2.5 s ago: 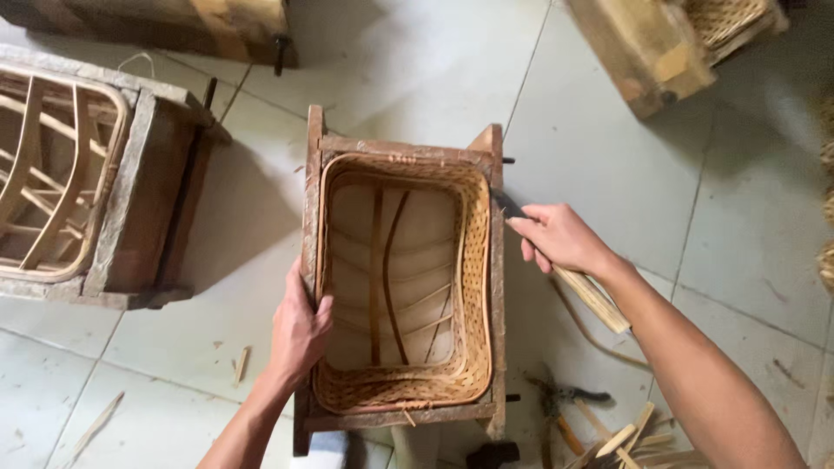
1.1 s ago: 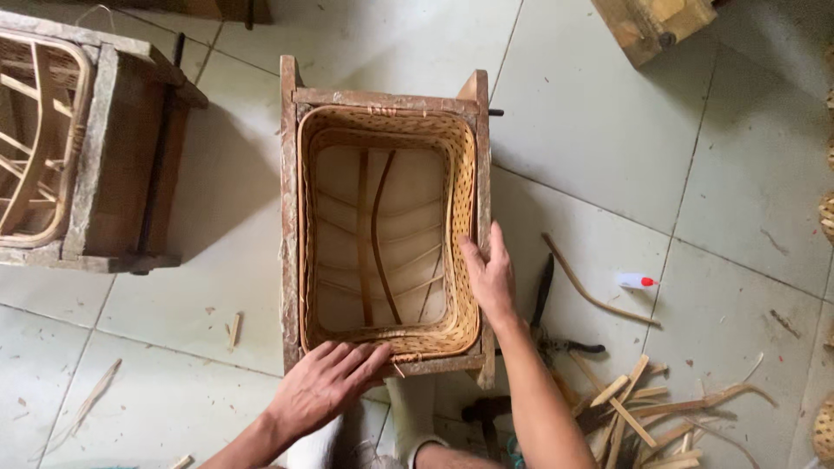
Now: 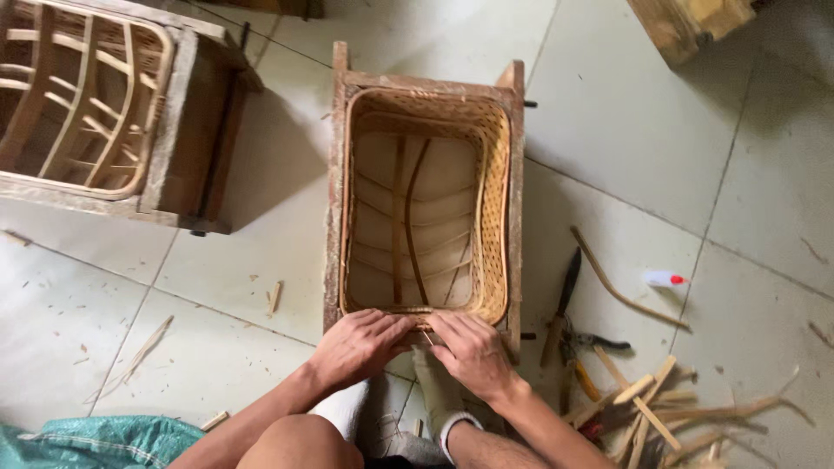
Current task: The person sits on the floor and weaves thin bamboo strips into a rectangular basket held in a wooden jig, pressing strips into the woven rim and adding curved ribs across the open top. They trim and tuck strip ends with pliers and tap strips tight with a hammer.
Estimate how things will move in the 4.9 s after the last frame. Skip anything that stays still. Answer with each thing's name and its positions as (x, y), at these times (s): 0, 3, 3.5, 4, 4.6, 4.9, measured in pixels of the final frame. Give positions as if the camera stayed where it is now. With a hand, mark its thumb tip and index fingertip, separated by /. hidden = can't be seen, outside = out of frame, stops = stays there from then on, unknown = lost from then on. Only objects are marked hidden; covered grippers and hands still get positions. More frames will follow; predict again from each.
long pale bamboo rim strip: hidden (265, 328) (242, 414) (522, 352) (572, 373) (446, 395)
left hand: (403, 350)/(407, 320) (38, 398)/(35, 388) outside (239, 250)/(281, 211) (187, 330)/(197, 295) (289, 232)/(248, 178)
right hand: (431, 347)/(427, 313) (557, 223)/(556, 213) (605, 169)/(604, 173) (447, 138)/(421, 187) (584, 325)/(606, 256) (609, 250)/(649, 200)

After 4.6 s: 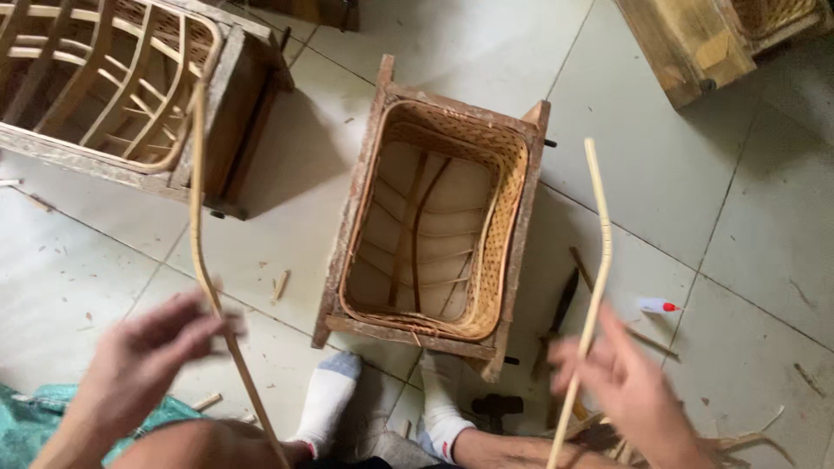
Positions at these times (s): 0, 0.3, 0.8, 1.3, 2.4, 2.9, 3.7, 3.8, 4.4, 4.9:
long pale bamboo rim strip: (573, 384) (451, 398) (414, 302) (407, 314) (390, 320) (406, 314) (393, 335) stops
left hand: (214, 311)/(223, 281) (321, 229)/(290, 177) (393, 185)/(398, 129) (362, 217)/(369, 178) (458, 355)/(462, 349) (437, 225)/(453, 225) (449, 142)/(444, 142) (453, 139)/(444, 141) (466, 110)/(499, 93) (476, 119)/(480, 110)
right hand: (585, 343)/(608, 282) (612, 276)/(650, 233) (496, 197)/(514, 167) (488, 215)/(506, 183) (491, 217)/(511, 186) (491, 217)/(510, 183) (485, 238)/(521, 217) (482, 218)/(524, 205) (496, 185)/(509, 186) (478, 290)/(493, 278)

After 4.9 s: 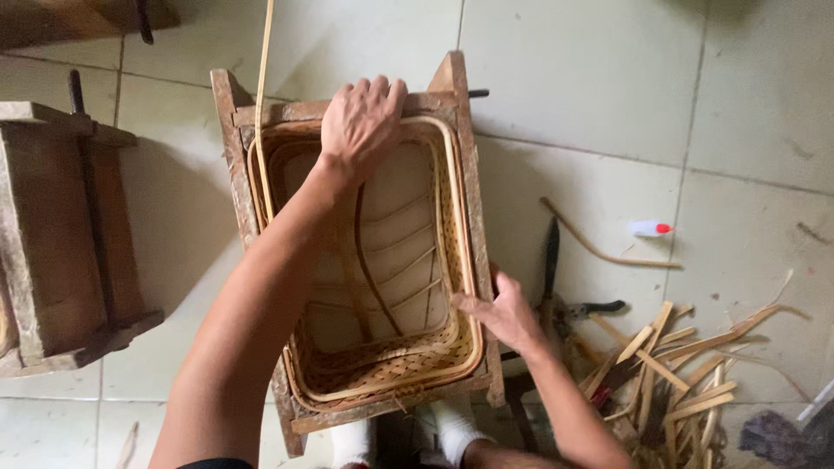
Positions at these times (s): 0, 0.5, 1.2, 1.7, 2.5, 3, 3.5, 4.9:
long pale bamboo rim strip: (388, 384) (391, 384) (392, 379) (391, 382) (422, 368) (426, 370) (356, 385) (405, 370)
left hand: (389, 94)/(391, 79) (398, 112)/(389, 88) (389, 112)/(392, 86) (333, 142)/(336, 69) (256, 182)/(240, 118) (259, 182)/(243, 126) (264, 186)/(241, 131) (275, 163)/(211, 132)
right hand: (462, 302)/(475, 264) (466, 226)/(498, 182) (429, 140)/(461, 111) (422, 137)/(451, 110) (328, 400)/(327, 376) (330, 400)/(328, 386) (334, 354)/(329, 328) (313, 133)/(329, 133)

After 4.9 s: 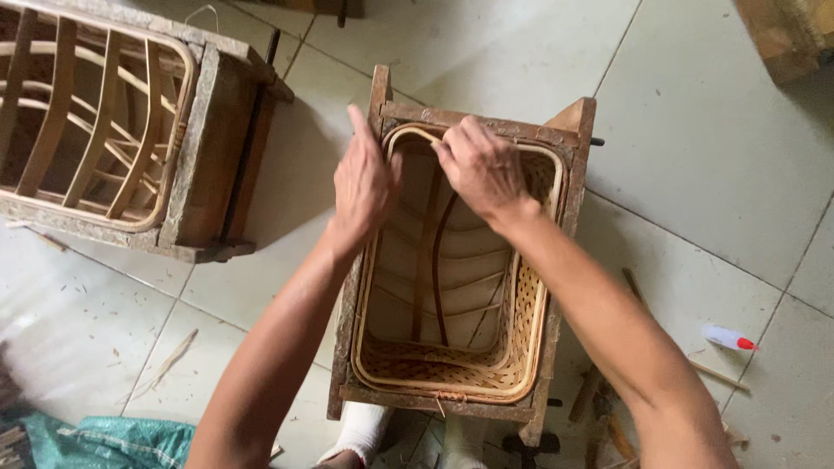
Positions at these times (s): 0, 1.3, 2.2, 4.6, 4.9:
long pale bamboo rim strip: (443, 388) (437, 394) (426, 401) (376, 387) (412, 389)
left hand: (395, 158)/(356, 115) (438, 151)/(461, 130) (438, 146)/(462, 142) (387, 148)/(398, 126) (418, 135)/(415, 140)
right hand: (439, 143)/(452, 147) (508, 153)/(509, 144) (528, 178)/(581, 149) (597, 446)/(619, 394) (607, 424)/(638, 389)

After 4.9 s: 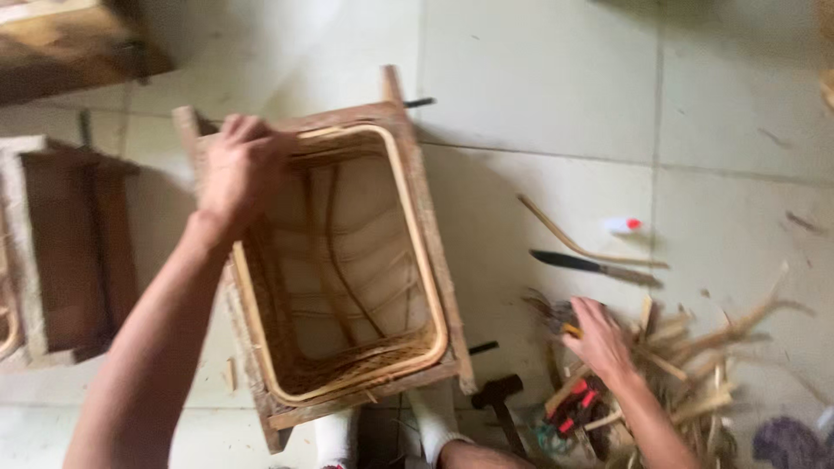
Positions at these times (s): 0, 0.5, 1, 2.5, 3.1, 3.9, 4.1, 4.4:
pruning shears with orange and black handles: (563, 320) (633, 240) (412, 230) (351, 194) (360, 192) (499, 194) (488, 189) (488, 189)
left hand: (267, 149)/(270, 154) (290, 137)/(302, 141) (302, 145)/(318, 132) (303, 162)/(314, 134) (312, 147)/(318, 129) (287, 157)/(328, 134) (308, 168)/(322, 145) (321, 161)/(316, 145)
right hand: (564, 336)/(577, 294) (598, 280)/(585, 248) (410, 264)/(402, 229) (341, 221)/(351, 226) (351, 217)/(358, 221) (488, 209)/(518, 185) (483, 181)/(506, 160) (350, 152)/(349, 166)

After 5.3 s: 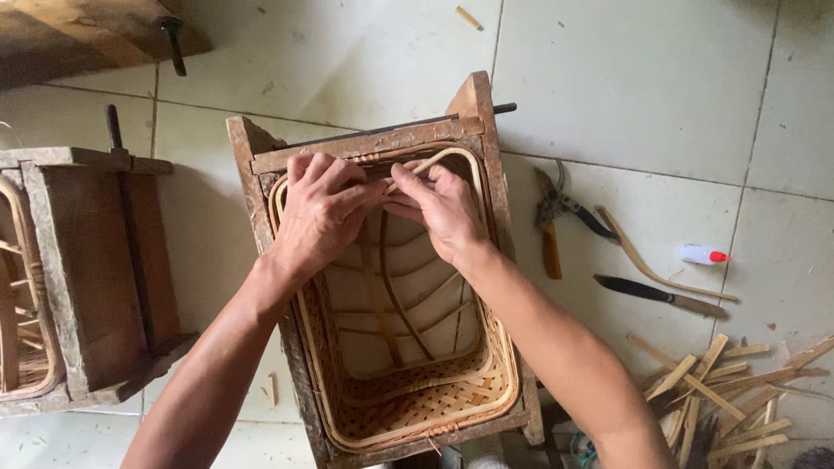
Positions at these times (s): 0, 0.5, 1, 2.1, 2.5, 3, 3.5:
long pale bamboo rim strip: (427, 423) (426, 425) (427, 427) (426, 420) (427, 415) (426, 412) (460, 404)
left hand: (380, 202)/(386, 185) (389, 202)/(389, 183) (390, 199)/(380, 189) (391, 175)/(384, 173) (384, 170)/(379, 175) (384, 176)/(386, 161) (396, 168)/(396, 171)
right hand: (400, 170)/(399, 173) (402, 166)/(399, 172) (479, 146)/(444, 142) (491, 314)/(508, 306) (507, 378)/(508, 384) (503, 387)/(507, 383) (375, 439)/(377, 419)

